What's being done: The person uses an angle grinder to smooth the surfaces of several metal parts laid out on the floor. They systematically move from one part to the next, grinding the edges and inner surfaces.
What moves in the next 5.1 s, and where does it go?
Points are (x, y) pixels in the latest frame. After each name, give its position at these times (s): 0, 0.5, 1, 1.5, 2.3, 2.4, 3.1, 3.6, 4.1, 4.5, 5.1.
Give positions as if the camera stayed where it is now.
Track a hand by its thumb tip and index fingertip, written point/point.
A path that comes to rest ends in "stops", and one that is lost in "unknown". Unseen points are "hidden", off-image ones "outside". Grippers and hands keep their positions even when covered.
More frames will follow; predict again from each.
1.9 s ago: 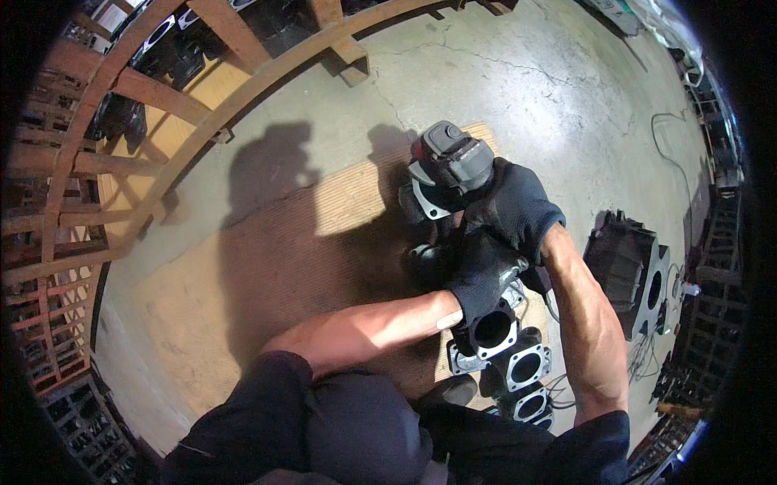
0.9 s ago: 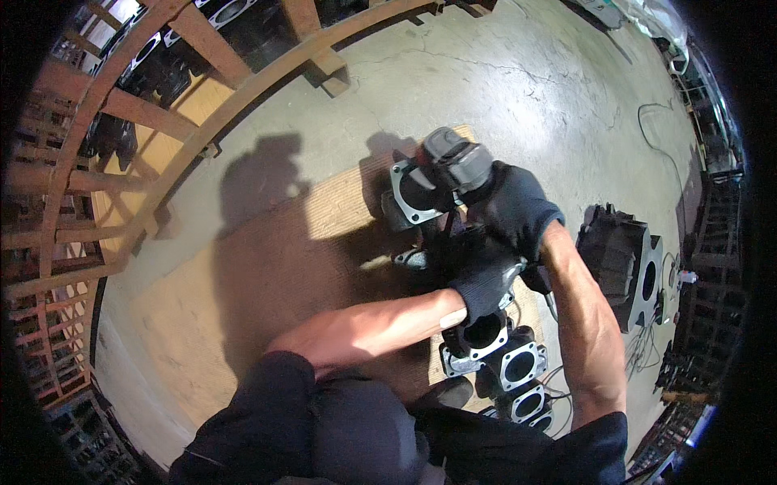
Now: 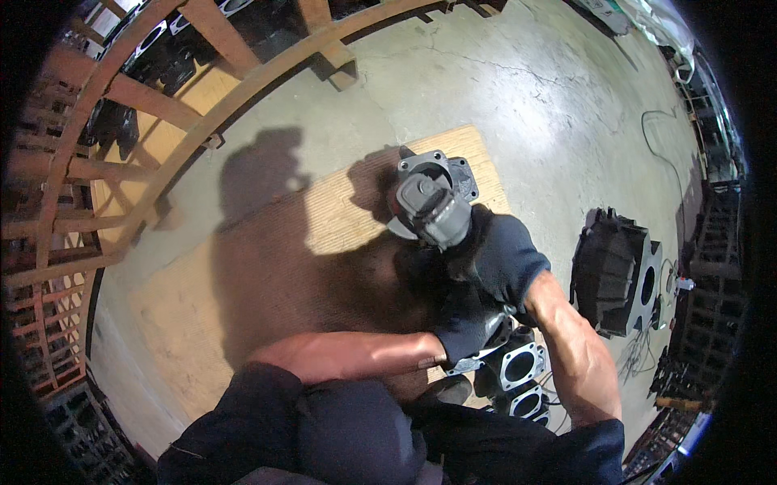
corded angle grinder: (454, 240) (504, 224) (503, 247) (507, 222) (494, 254) (495, 262) (479, 266) (459, 285) (488, 274) (497, 260) (508, 254)
left hand: (507, 320)/(515, 321) (534, 303)/(540, 294) (539, 323)/(541, 320) (539, 302)/(537, 298) (526, 326)/(530, 318) (525, 331)/(530, 319) (510, 337)/(516, 324) (494, 353)/(500, 346) (501, 344)/(510, 331) (522, 331)/(520, 328) (527, 333)/(529, 328)
right hand: (458, 264)/(468, 226) (500, 236)/(511, 213) (499, 262)/(511, 234) (502, 237)/(511, 214) (484, 267)/(499, 243) (483, 276)/(498, 252) (472, 290)/(487, 252) (455, 304)/(471, 267) (468, 296)/(486, 260) (487, 273)/(504, 250) (497, 278)/(514, 246)

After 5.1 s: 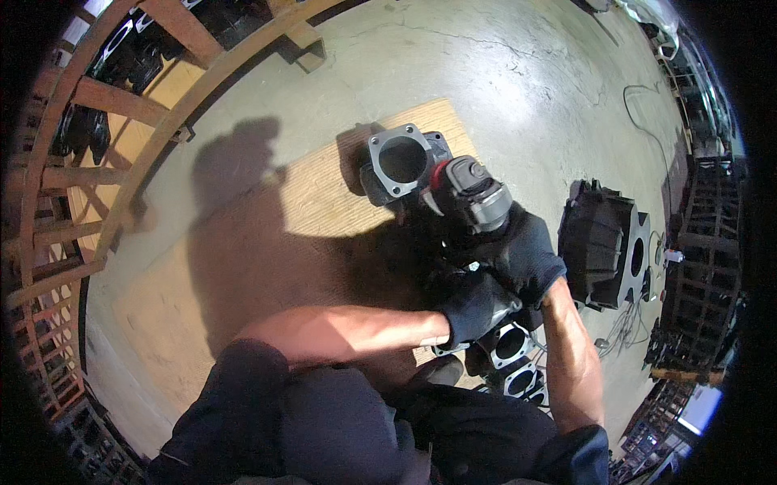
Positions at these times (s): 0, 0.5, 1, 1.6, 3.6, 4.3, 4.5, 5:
corded angle grinder: (486, 228) (463, 254) (450, 241) (417, 197) (628, 450) (566, 459) (549, 451) (539, 438)
left hand: (512, 308)/(513, 302) (504, 322)/(506, 305) (489, 320)/(498, 303) (473, 271)/(482, 259) (599, 454)/(617, 446) (618, 400)/(623, 397) (580, 421)/(581, 419) (523, 417)/(535, 412)
right hand: (476, 252)/(491, 218) (461, 273)/(473, 242) (448, 259)/(455, 221) (430, 209)/(445, 187) (652, 456)/(648, 450) (573, 463)/(579, 450) (553, 450)/(555, 439) (538, 436)/(538, 427)

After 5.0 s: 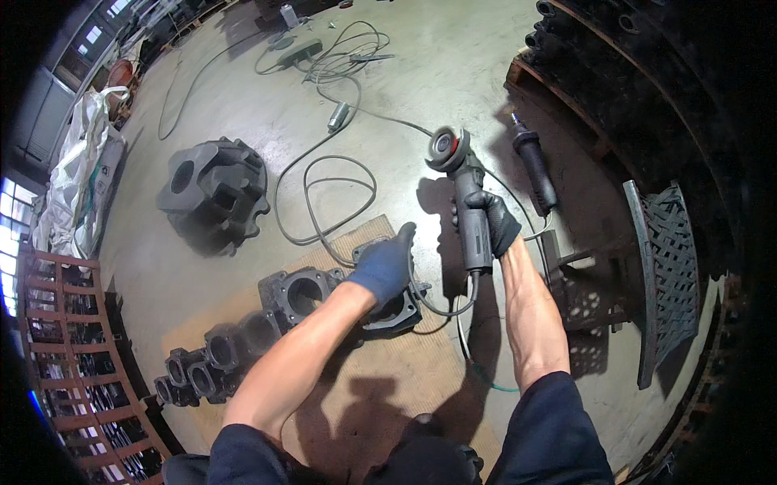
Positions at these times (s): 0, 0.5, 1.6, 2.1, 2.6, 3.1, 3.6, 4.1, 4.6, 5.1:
flanged metal casting: (391, 306) (391, 306) (393, 298) (388, 301) (434, 384) (397, 347) (398, 323) (390, 315) (416, 329) (395, 338)
left hand: (406, 256)/(409, 227) (380, 294)/(382, 268) (423, 316)/(409, 290) (423, 313)/(409, 291) (440, 350)/(426, 332) (399, 302)/(402, 290) (415, 284)/(407, 276) (401, 307)/(399, 266) (407, 288)/(412, 271) (349, 314)/(328, 283)
right hand: (470, 199)/(456, 200) (468, 202)/(449, 207) (478, 203)/(486, 208) (452, 305)/(455, 297) (484, 343)/(479, 326) (400, 260)/(410, 249) (464, 185)/(457, 190) (468, 258)/(471, 254) (443, 319)/(445, 323) (459, 306)/(463, 308)

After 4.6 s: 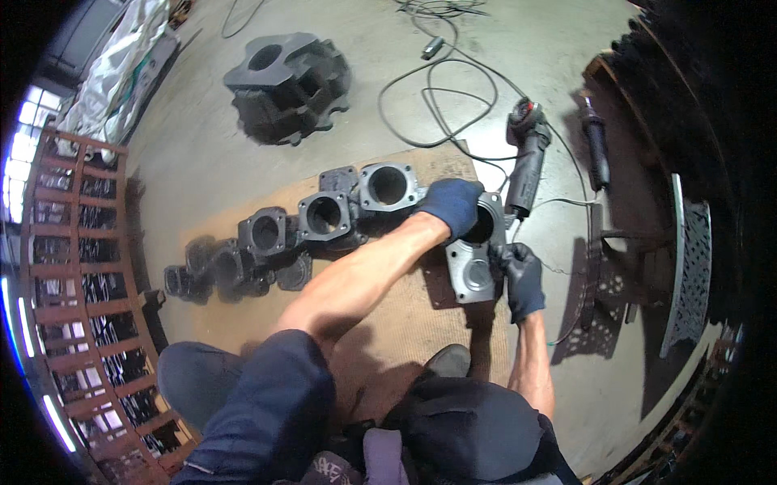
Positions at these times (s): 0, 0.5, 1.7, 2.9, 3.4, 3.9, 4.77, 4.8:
flanged metal casting: (325, 216) (325, 216) (335, 296) (370, 319) (366, 327) stops
flanged metal casting: (388, 189) (388, 189) (388, 189) (388, 189) (388, 189) (384, 191) (354, 159) (354, 156)
left hand: (470, 210)/(476, 197) (413, 221)/(400, 185) (350, 267)/(340, 262) (379, 282)/(389, 265) (333, 229)/(339, 189) (394, 215)/(386, 206) (337, 186)/(339, 193) (335, 191)/(334, 194)
right hand: (494, 250)/(493, 256) (514, 238)/(515, 243) (386, 321)/(396, 261) (384, 323)/(388, 317) (399, 295)/(410, 287) (427, 178)/(436, 173) (378, 151)/(379, 144) (376, 150)/(380, 142)

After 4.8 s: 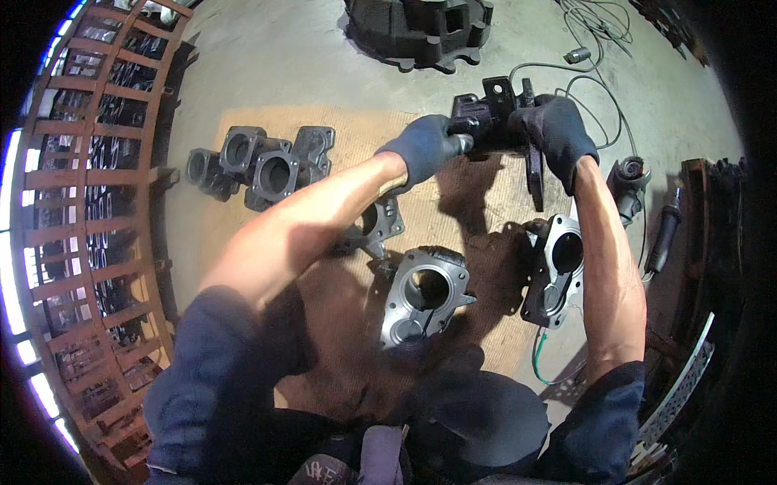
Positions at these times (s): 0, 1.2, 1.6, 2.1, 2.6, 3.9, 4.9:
flanged metal casting: (243, 153) (243, 153) (243, 153) (243, 153) (243, 153) (243, 153) (239, 243)
flanged metal casting: (280, 176) (280, 176) (280, 176) (279, 175) (276, 224) (288, 209) (284, 221)
flanged metal casting: (376, 224) (376, 226) (395, 173) (379, 182) (371, 183) stops
flanged metal casting: (499, 124) (509, 189) stops
left hand: (456, 145)/(449, 146) (366, 173)/(362, 174) (362, 137)/(384, 148) (324, 199)/(299, 172) (296, 194)/(288, 193) (286, 167)/(279, 147) (243, 256)/(246, 249)
right hand: (515, 128)/(519, 122) (446, 213)/(468, 201) (388, 168)/(414, 173) (340, 170)/(368, 166) (384, 174)/(400, 162) (390, 173)/(404, 161) (418, 185)/(426, 173)

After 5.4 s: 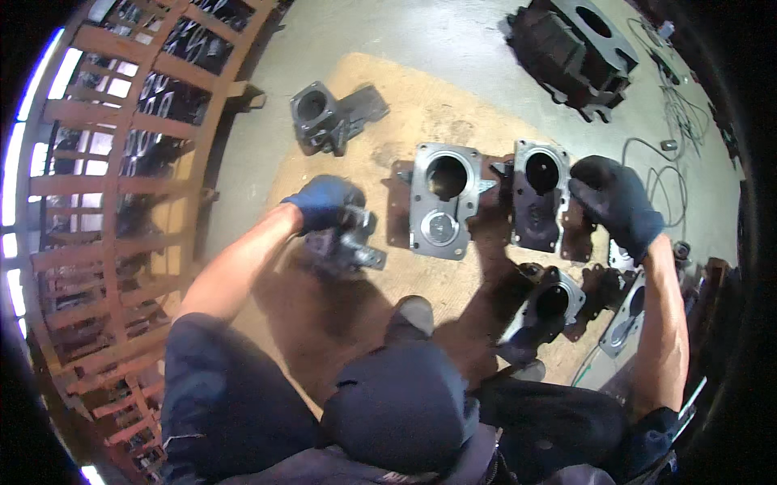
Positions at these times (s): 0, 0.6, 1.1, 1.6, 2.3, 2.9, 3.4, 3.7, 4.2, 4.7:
flanged metal casting: (327, 118) (327, 118) (327, 118) (331, 112) (356, 108) (366, 88) (386, 82) (380, 89) (369, 96) (430, 104)
flanged metal casting: (344, 240) (374, 232) (363, 198) (379, 175) stops
left hand: (346, 213)/(355, 204) (330, 223)/(328, 220) (336, 149)/(328, 158) (331, 130)/(327, 113) (375, 78)/(362, 73) (338, 75)/(340, 70) (384, 67)/(369, 74) (376, 78)/(365, 87) (372, 81)/(356, 88) (537, 48)/(536, 27)
right hand: (580, 187)/(582, 179) (580, 167)/(585, 162) (597, 178)/(600, 173) (583, 178)/(588, 175) (601, 181)/(603, 179) (587, 162)/(589, 160) (630, 203)/(633, 197) (643, 218)/(646, 213) (643, 178)/(645, 169) (685, 309)/(684, 307)

